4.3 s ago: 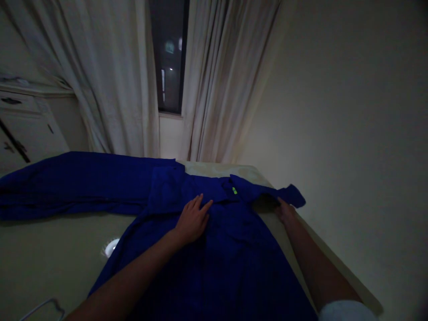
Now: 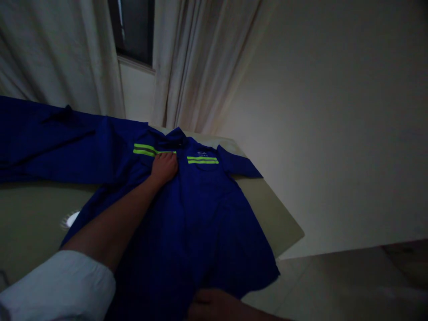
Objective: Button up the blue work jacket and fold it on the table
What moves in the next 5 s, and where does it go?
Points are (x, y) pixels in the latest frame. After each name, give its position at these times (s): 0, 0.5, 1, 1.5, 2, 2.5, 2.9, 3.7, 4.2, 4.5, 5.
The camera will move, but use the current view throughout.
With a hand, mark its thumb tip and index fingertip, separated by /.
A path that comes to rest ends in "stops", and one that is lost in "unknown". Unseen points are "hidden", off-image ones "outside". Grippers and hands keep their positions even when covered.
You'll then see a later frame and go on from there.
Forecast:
blue work jacket with neon stripes: (181, 210) (176, 213) (177, 219) (177, 218) (177, 222) (175, 218) (175, 214) (173, 222) (173, 223) (174, 222) (176, 222)
left hand: (177, 160)/(177, 156) (181, 287)/(184, 252) (181, 308)/(187, 275) (184, 320)/(191, 312) outside/(191, 311) outside/(201, 307) outside/(209, 303) outside outside outside outside
right hand: outside (196, 290)/(196, 281) (196, 285)/(203, 281) (195, 303)/(189, 292) outside (199, 287)/(199, 275) (197, 283)/(200, 273) outside outside outside (197, 279)/(194, 267)

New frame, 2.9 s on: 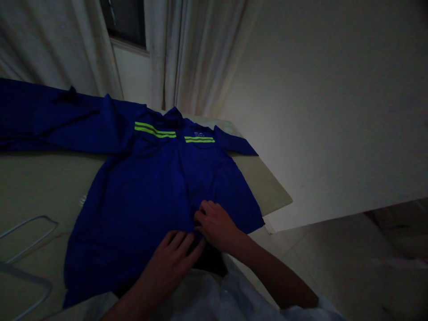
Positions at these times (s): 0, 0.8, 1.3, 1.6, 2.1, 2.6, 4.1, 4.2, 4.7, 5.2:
blue work jacket with neon stripes: (175, 178) (174, 182) (174, 183) (175, 182) (176, 183) (176, 183) (176, 177) (177, 176) (175, 171) (176, 167)
left hand: (184, 251)/(204, 240) (179, 259)/(189, 253) (180, 259)/(190, 251) (183, 256)/(191, 251) (184, 263)/(194, 259) (192, 252)/(195, 256) (165, 190)/(171, 184) (155, 177)/(161, 173) (73, 119)/(61, 121) (156, 113)/(156, 105)
right hand: (195, 228)/(198, 221) (196, 252)/(193, 248) (198, 252)/(190, 249) (199, 250)/(192, 248) (195, 224)/(192, 217) (196, 231)/(197, 225) (178, 133)/(180, 127) (177, 134)/(180, 128) (173, 136)/(175, 130) (184, 120)/(186, 116)

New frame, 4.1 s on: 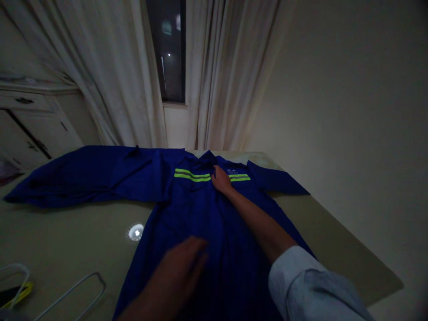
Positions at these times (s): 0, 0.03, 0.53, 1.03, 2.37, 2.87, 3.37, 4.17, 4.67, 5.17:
blue work jacket with neon stripes: (211, 223) (211, 222) (209, 216) (210, 211) (209, 223) (214, 224) (212, 222) (223, 220) (215, 223) (215, 225)
left hand: (202, 252)/(208, 244) (192, 234)/(197, 227) (133, 172)/(125, 173) (192, 159)/(193, 151) unknown
right hand: (211, 174)/(213, 168) (211, 175)/(213, 169) (207, 177)/(208, 171) (216, 159)/(218, 155) (220, 178)/(219, 176) (232, 155)/(227, 156) (244, 170)/(252, 167) (286, 173)/(286, 174) (233, 196)/(223, 185) (240, 194)/(235, 181)

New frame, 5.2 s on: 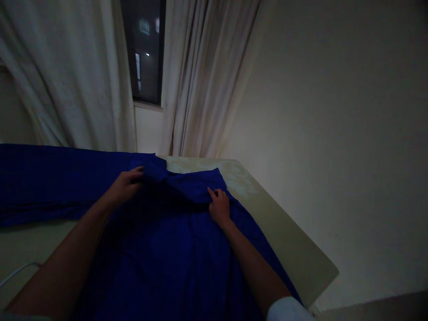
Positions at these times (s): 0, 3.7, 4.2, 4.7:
blue work jacket with neon stripes: (184, 239) (190, 196) (180, 199) (232, 235)
right hand: (213, 202)/(208, 188) (272, 170)/(270, 169) (225, 215)/(219, 208) (227, 214)/(229, 200)

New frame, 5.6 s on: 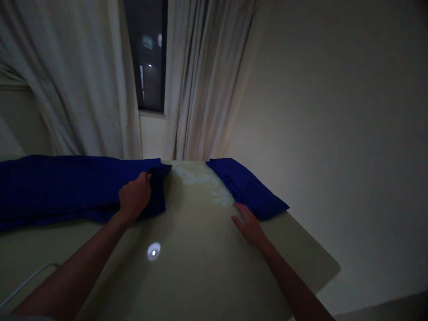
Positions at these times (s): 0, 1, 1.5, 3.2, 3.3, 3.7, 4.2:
blue work jacket with neon stripes: (77, 187) (108, 246) (132, 142) (188, 287) (189, 297) (194, 302) outside
left hand: (151, 175)/(146, 179) (91, 218)/(78, 191) (96, 132)/(97, 114) outside/(110, 320) unknown
right hand: (231, 215)/(231, 204) (170, 186)/(182, 176) (209, 130)/(209, 126) (285, 260)/(287, 256) (291, 262)/(292, 249) (291, 285)/(302, 257) (262, 260)/(257, 213)

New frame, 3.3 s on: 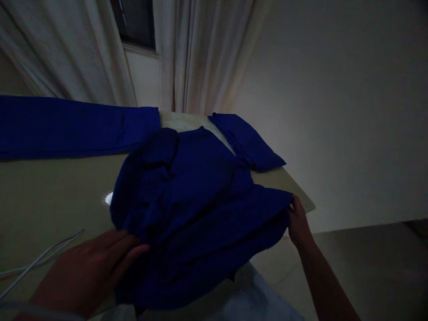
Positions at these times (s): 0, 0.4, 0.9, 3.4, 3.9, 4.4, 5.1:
blue work jacket with neon stripes: (194, 217) (195, 217) (209, 236) (167, 195) (174, 197) (186, 193) (182, 186)
right hand: (280, 201)/(282, 193) (276, 214)/(290, 198) (261, 192)/(263, 156) (228, 192)/(231, 178) (249, 176)/(249, 179) (231, 158)/(229, 148) (187, 142)/(187, 137)

